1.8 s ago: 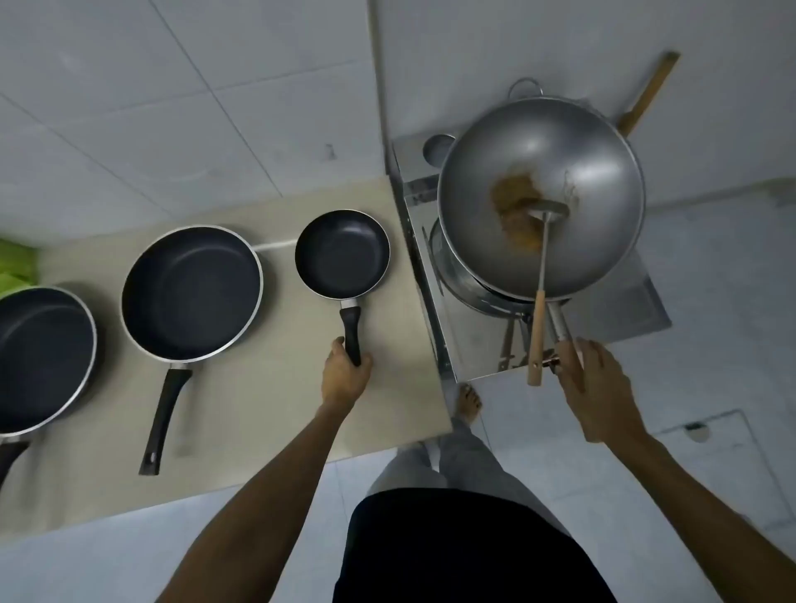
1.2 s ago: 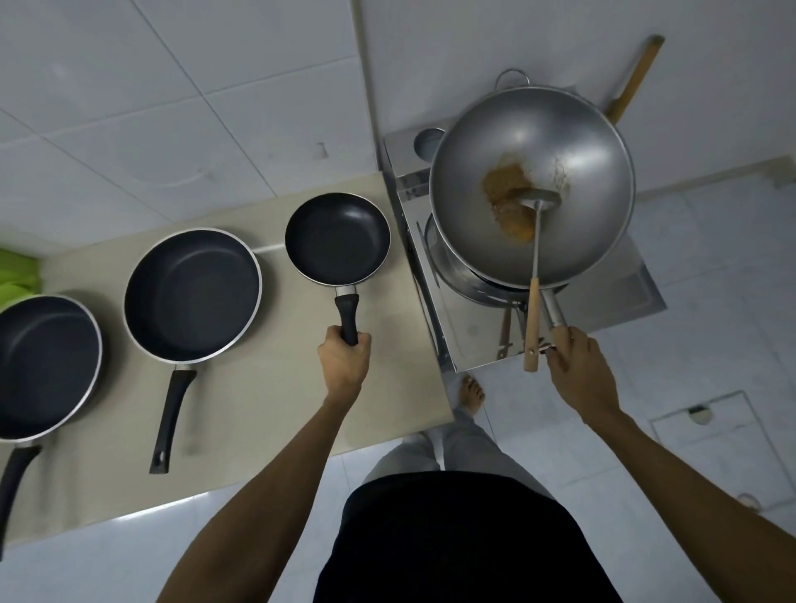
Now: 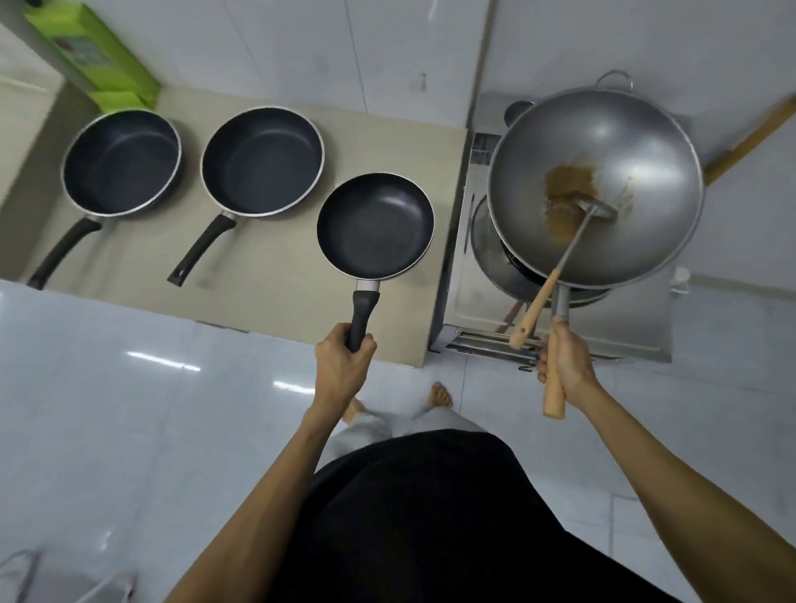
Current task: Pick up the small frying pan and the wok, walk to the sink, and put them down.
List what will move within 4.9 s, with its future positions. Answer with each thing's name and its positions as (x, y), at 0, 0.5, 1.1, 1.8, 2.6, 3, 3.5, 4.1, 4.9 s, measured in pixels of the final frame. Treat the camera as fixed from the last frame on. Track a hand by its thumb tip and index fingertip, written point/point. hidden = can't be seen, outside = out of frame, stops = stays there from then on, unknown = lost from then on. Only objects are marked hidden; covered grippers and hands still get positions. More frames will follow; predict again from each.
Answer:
small black frying pan: (376, 228) (190, 315) outside outside outside outside outside outside outside
steel wok with spatula: (595, 189) (493, 196) (229, 172) outside outside outside outside outside outside
left hand: (366, 337)/(364, 344) (261, 394)/(262, 395) outside outside outside outside outside outside outside
right hand: (555, 316)/(547, 343) (468, 356)/(470, 385) (203, 358)/(223, 385) outside outside outside outside outside outside

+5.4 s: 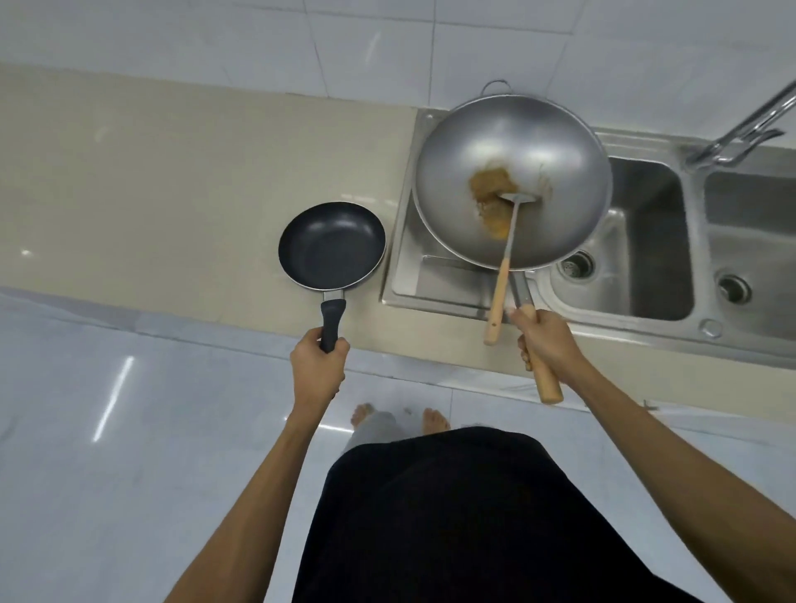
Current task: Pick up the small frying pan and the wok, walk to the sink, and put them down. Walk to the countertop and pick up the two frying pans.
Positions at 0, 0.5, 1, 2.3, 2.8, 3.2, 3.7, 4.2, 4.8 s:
small black frying pan: (332, 247) (329, 176) (337, 160) (329, 162) stops
steel wok with spatula: (512, 183) (508, 177) (507, 176) (495, 179) stops
left hand: (340, 342)/(337, 350) (307, 252)/(305, 254) (313, 238)/(311, 233) (606, 388)/(611, 340) outside outside outside outside outside
right hand: (508, 310)/(512, 327) (473, 317)/(474, 317) (460, 316)/(477, 320) (651, 455)/(679, 443) outside outside outside outside outside

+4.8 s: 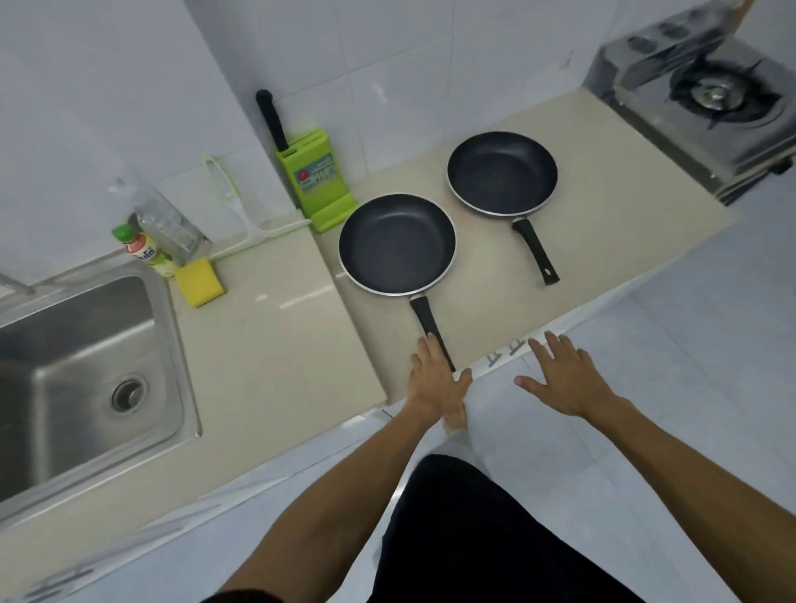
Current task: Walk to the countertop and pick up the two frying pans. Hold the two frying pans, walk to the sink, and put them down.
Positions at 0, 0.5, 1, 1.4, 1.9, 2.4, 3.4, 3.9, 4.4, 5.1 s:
large black frying pan: (502, 175) (502, 175) (502, 175) (503, 174) (507, 166) (510, 163) (286, 287) (92, 377) outside outside
medium black frying pan: (398, 245) (398, 245) (400, 240) (408, 230) (414, 222) (414, 223) (140, 472) outside outside outside
left hand: (468, 372)/(427, 337) (453, 336)/(417, 320) (456, 305)/(453, 317) (468, 282)/(479, 293) (478, 265)/(494, 271) (475, 271)/(494, 279) (258, 597)/(295, 595) outside outside outside
right hand: (517, 376)/(533, 338) (556, 307)/(563, 280) (541, 262)/(551, 256) (531, 239)/(530, 253) (547, 217)/(547, 230) (555, 208)/(557, 222) (373, 368)/(393, 401) (170, 430)/(200, 452) outside outside

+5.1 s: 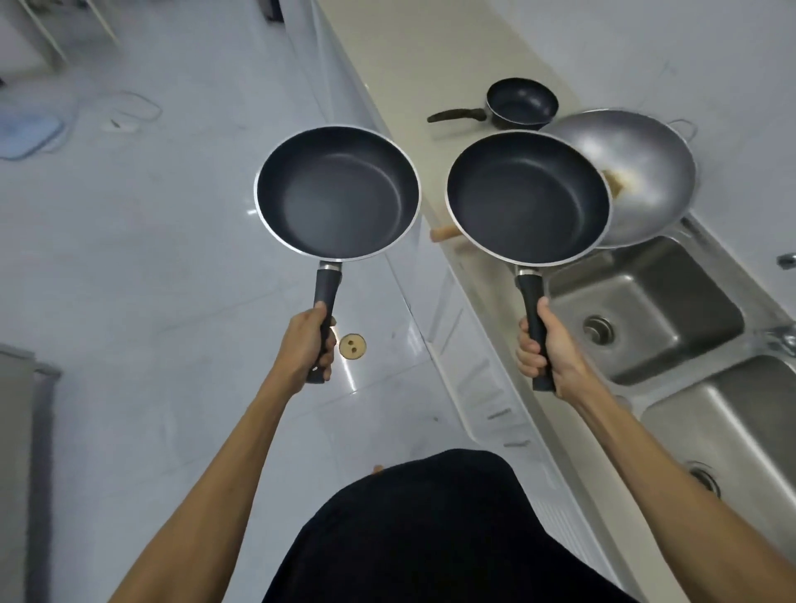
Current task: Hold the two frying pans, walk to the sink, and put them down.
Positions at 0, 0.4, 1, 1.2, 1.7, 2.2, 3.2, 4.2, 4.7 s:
large black frying pan: (529, 199) (461, 97) (421, 27) (415, 18) (413, 4) outside (459, 12) stops
medium black frying pan: (337, 193) (318, 87) (310, 10) outside outside outside outside outside outside
left hand: (321, 304)/(333, 328) (305, 182)/(314, 202) (298, 82)/(303, 96) (291, 51)/(294, 65) (303, 10)/(299, 19) outside outside (377, 10)/(370, 10) (372, 7)/(369, 12)
right hand: (541, 299)/(527, 331) (472, 181)/(460, 206) (429, 89)/(417, 106) (414, 77)/(400, 91) (392, 55)/(374, 62) (419, 41)/(401, 43) (416, 46)/(393, 54) (394, 55)/(388, 66) (386, 61)/(391, 77)

